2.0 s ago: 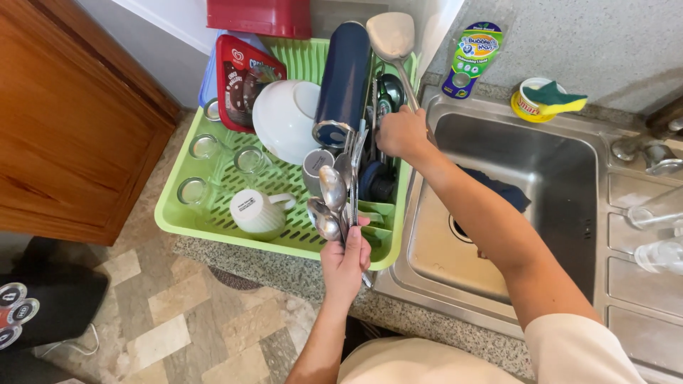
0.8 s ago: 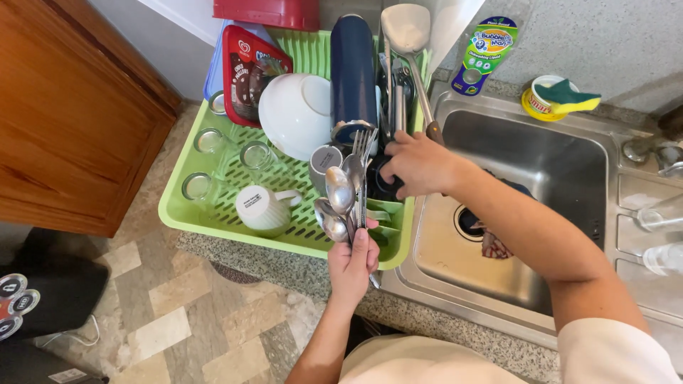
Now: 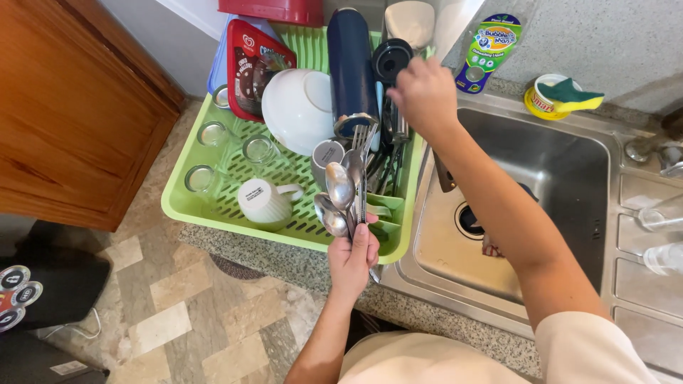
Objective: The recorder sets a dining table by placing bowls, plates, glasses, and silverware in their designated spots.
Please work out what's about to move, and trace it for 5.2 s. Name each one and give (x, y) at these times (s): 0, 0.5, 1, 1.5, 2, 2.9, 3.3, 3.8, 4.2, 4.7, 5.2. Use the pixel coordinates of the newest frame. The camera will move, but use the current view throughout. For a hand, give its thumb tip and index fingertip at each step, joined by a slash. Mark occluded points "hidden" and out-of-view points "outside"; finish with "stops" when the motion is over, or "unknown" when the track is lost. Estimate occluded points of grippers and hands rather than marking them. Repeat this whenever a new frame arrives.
bunch of spoons and forks: (349, 203) (349, 203) (356, 197) (353, 191) (361, 185) (351, 203) stops
dark round bottle lid: (392, 60) (410, 67) stops
steel table knife: hidden hidden hidden hidden hidden hidden hidden (423, 139) (393, 200) (383, 199) (438, 115)
left hand: (363, 227)/(376, 221) (359, 217)/(379, 257) (364, 222)/(382, 221) (366, 213)/(380, 213) (377, 197)/(392, 194) (360, 219)/(375, 223) stops
right hand: (393, 91)/(405, 84) (402, 181)/(400, 181) (402, 170)/(393, 177) (418, 159)/(410, 155) (412, 213)/(412, 221) (402, 176)/(388, 167) (405, 154)/(392, 152) (439, 130)/(427, 130) (380, 184)/(385, 189) (400, 184)/(384, 184) (413, 132)/(408, 134)

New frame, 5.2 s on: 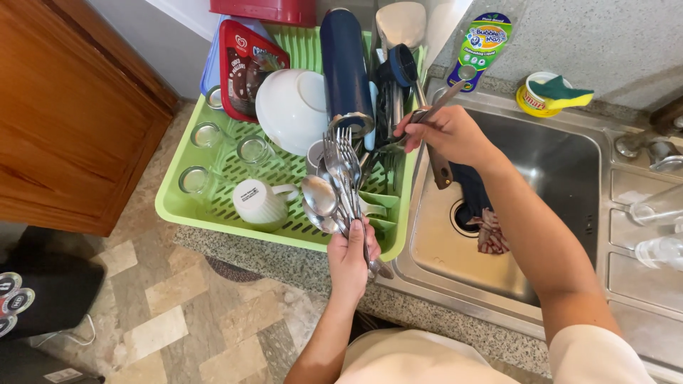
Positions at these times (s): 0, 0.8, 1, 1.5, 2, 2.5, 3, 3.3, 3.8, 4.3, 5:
bunch of spoons and forks: (343, 202) (349, 197) (349, 197) (347, 197) (359, 216) (308, 305) outside outside outside outside outside
steel table knife: (429, 113) (400, 113) (400, 122) hidden hidden hidden hidden hidden hidden hidden hidden
steel fork: hidden hidden hidden (403, 165) (421, 155) (363, 257) outside outside outside outside outside
left hand: (354, 221)/(368, 222) (361, 216)/(373, 215) (362, 217)/(374, 215) (358, 215)/(371, 215) (374, 235)/(388, 232) (329, 320)/(345, 312) outside outside outside outside outside
right hand: (404, 130)/(400, 132) (389, 128)/(401, 141) (390, 128)/(404, 134) (396, 130)/(386, 123) (462, 207)/(461, 189) (357, 307)/(352, 308) outside outside outside outside outside

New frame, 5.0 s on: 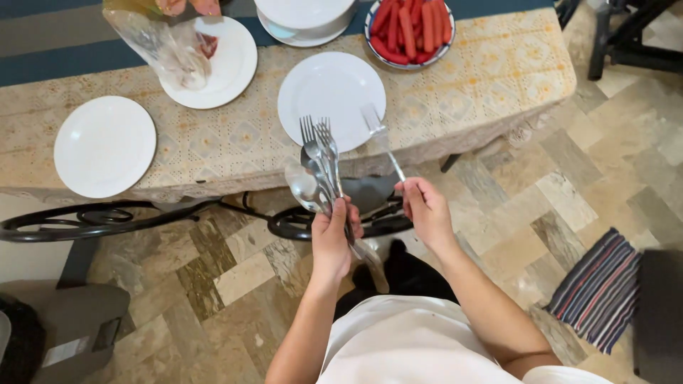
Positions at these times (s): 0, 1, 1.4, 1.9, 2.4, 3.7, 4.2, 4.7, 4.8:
bunch of spoons and forks: (328, 190) (311, 132) (305, 133) (303, 133) (303, 126) (275, 148) (279, 151) (252, 165) (234, 176)
steel fork: (388, 153) (358, 101) stops
steel spoon: hidden hidden hidden hidden (308, 127) (326, 119) (323, 115) (317, 116) (314, 118)
left hand: (337, 199)/(348, 200) (326, 138)/(332, 150) (322, 158)/(319, 158) (321, 156)/(321, 153) (323, 156)/(324, 153) (279, 153)/(294, 159) (285, 156)/(297, 160) (260, 173)/(271, 172) (240, 183)/(252, 183)
right hand: (411, 184)/(396, 190) (349, 141)/(349, 138) (303, 152)/(305, 148) (307, 161)/(313, 161) (302, 145)/(307, 145) (327, 117)/(332, 120) (362, 122)/(356, 111) (327, 152)/(331, 139) (316, 160)/(321, 146)

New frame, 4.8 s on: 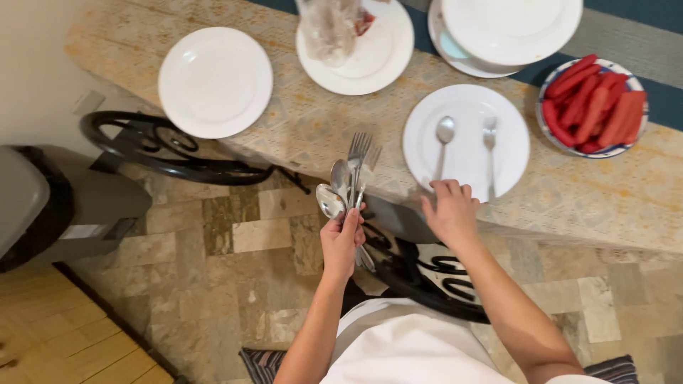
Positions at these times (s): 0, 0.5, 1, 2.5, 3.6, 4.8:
bunch of spoons and forks: (349, 195) (249, 219) (199, 177) (154, 109) (169, 100) (135, 133)
steel fork: hidden (279, 203) (261, 123) (228, 85) stops
steel spoon: hidden hidden hidden (175, 113) (175, 94) (208, 94)
left hand: (352, 207)/(364, 211) (251, 223)/(270, 242) (205, 190)/(219, 188) (149, 107)/(164, 125) (165, 105)/(180, 123) (128, 141)/(143, 157)
right hand: (423, 201)/(432, 188) (269, 226)/(265, 222) (251, 128)/(255, 136) (179, 115)/(174, 113) (176, 90)/(179, 97) (157, 119)/(156, 127)

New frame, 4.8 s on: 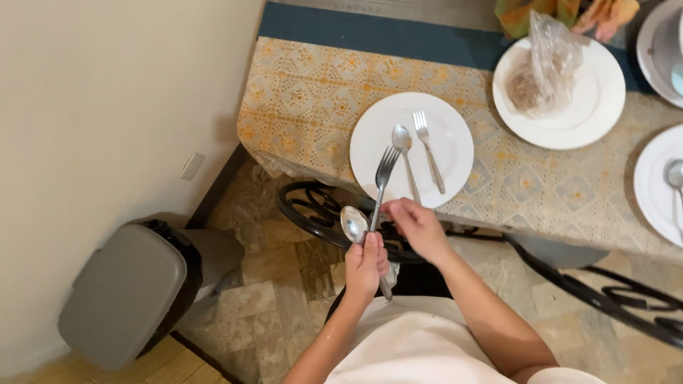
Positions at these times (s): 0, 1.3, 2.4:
bunch of spoons and forks: (371, 222) outside outside
left hand: (369, 232)/(384, 247) outside outside
right hand: (394, 205)/(383, 210) outside outside

